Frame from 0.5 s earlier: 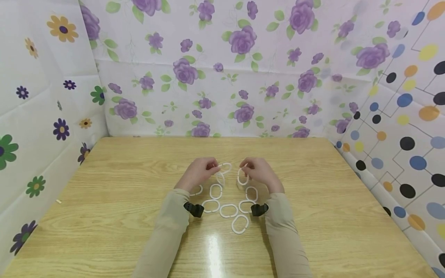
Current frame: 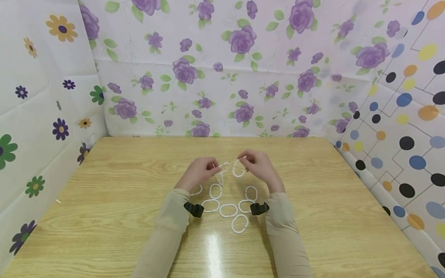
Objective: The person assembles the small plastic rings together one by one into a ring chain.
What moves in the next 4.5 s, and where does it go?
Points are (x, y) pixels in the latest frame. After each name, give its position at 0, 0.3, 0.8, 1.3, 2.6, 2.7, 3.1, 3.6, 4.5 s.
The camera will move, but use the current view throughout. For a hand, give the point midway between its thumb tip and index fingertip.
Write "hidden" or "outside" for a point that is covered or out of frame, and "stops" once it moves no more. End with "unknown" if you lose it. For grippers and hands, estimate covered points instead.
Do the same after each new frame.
white plastic ring chain: (222, 173) (223, 175) (226, 179) (228, 180) (232, 184) (232, 184) (228, 181) (223, 173) (214, 162)
white plastic ring: (239, 168) (235, 168) (233, 171) (232, 173) (236, 168) (236, 168) (230, 165) (227, 160) (216, 149)
left hand: (218, 169) (219, 171) (221, 173) (222, 174) (222, 176) (222, 174) (220, 169) (219, 165) (209, 153)
right hand: (236, 159) (232, 159) (229, 162) (227, 164) (233, 161) (232, 162) (230, 160) (228, 155) (208, 187)

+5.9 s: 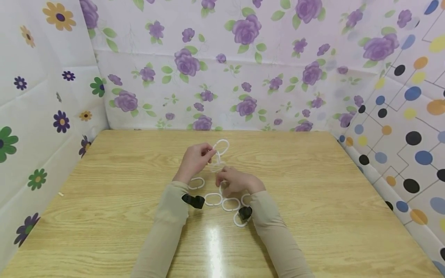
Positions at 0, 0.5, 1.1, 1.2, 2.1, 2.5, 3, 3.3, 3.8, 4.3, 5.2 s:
white plastic ring chain: (218, 162) (216, 162) (216, 163) (216, 163) (219, 166) (221, 169) (222, 170) (222, 171) (223, 171) (224, 173) (225, 175)
white plastic ring: (220, 148) (220, 147) (220, 148) (220, 148) (224, 153) (225, 154) (224, 160) (225, 161) (226, 161) (226, 161) (228, 164)
white plastic ring: (225, 188) (224, 189) (227, 186) (227, 185) (239, 159) (243, 152) (234, 156) (232, 158) (233, 158) (233, 159) (232, 156)
left hand: (213, 152) (212, 151) (213, 152) (212, 152) (216, 157) (216, 158) (218, 158) (218, 158) (220, 158) stops
right hand: (219, 189) (219, 191) (221, 190) (221, 188) (234, 160) (242, 150) (234, 153) (233, 155) (235, 155) (234, 156) (231, 153)

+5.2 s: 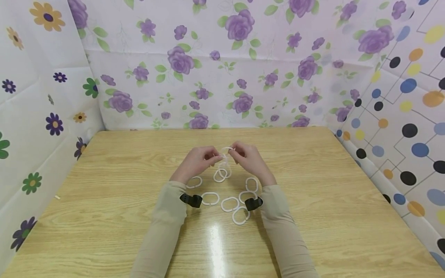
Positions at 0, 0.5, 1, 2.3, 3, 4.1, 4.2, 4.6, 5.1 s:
white plastic ring chain: (222, 174) (221, 171) (220, 171) (216, 165) (212, 162) (212, 162) (212, 162) (215, 163) (218, 167)
white plastic ring: (225, 162) (225, 159) (223, 159) (214, 154) hidden hidden hidden hidden hidden
white plastic ring: (228, 154) (227, 149) (225, 148) (217, 144) (215, 144) (214, 145) stops
white plastic ring: (210, 198) (210, 198) (210, 198) (210, 198) (210, 198) (212, 195) (212, 191) (213, 184) (217, 163)
left hand: (219, 158) (217, 157) (217, 155) (208, 146) stops
right hand: (227, 151) (229, 148) (228, 148) (221, 164) (208, 190) (211, 186) (211, 186) (216, 179) (220, 163)

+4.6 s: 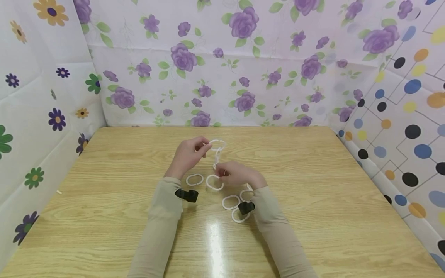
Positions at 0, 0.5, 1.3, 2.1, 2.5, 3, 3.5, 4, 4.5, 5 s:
white plastic ring: (217, 145) (218, 146) (219, 147) (220, 148) (221, 148) (221, 149) (223, 150) (225, 153) stops
white plastic ring: (215, 182) (219, 162) (227, 145) (230, 144) (229, 144) (228, 146) (226, 145) stops
left hand: (209, 146) (210, 146) (210, 146) (212, 147) (213, 148) stops
right hand: (218, 177) (222, 161) (230, 148) (232, 147) (231, 148) (228, 143) (227, 143) (227, 143) (226, 143) (224, 145)

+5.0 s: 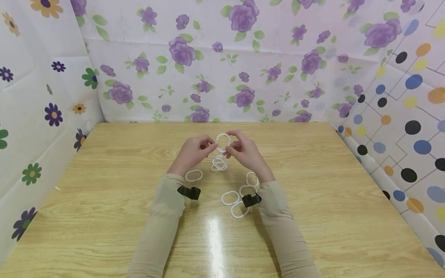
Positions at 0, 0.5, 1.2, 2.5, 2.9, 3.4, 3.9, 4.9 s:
white plastic ring: (223, 141) (222, 144) (224, 144) (217, 148) (215, 147) (214, 145) (215, 147) (217, 149)
white plastic ring: (194, 175) (194, 175) (194, 175) (194, 175) (194, 175) (194, 175) (194, 176) (209, 181)
right hand: (223, 141) (224, 142) (227, 144) (226, 148) (217, 159) (198, 178) (191, 181) (209, 184)

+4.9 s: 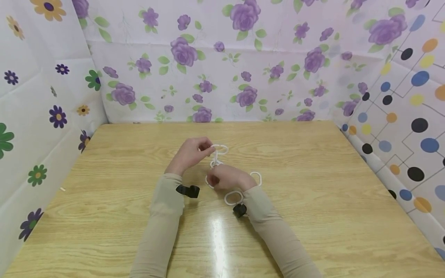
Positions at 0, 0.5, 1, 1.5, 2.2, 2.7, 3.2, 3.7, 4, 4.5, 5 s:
white plastic ring chain: (216, 161) (215, 159) (215, 162) (219, 166) (220, 168) stops
white plastic ring: (219, 149) (219, 150) (219, 150) (220, 151) (224, 157) (225, 158) (227, 160) (228, 161) (227, 161) (227, 160) hidden
white plastic ring: (212, 181) (213, 178) (220, 173) (231, 156) (234, 158) (235, 159) (235, 159) (232, 156) (232, 152) (230, 151) (227, 152)
left hand: (212, 149) (212, 149) (213, 150) (214, 153) (219, 157) (221, 159) (222, 160) (223, 161) (221, 160) (220, 156) (220, 153)
right hand: (212, 184) (211, 176) (215, 166) (228, 147) (232, 148) (232, 147) stops

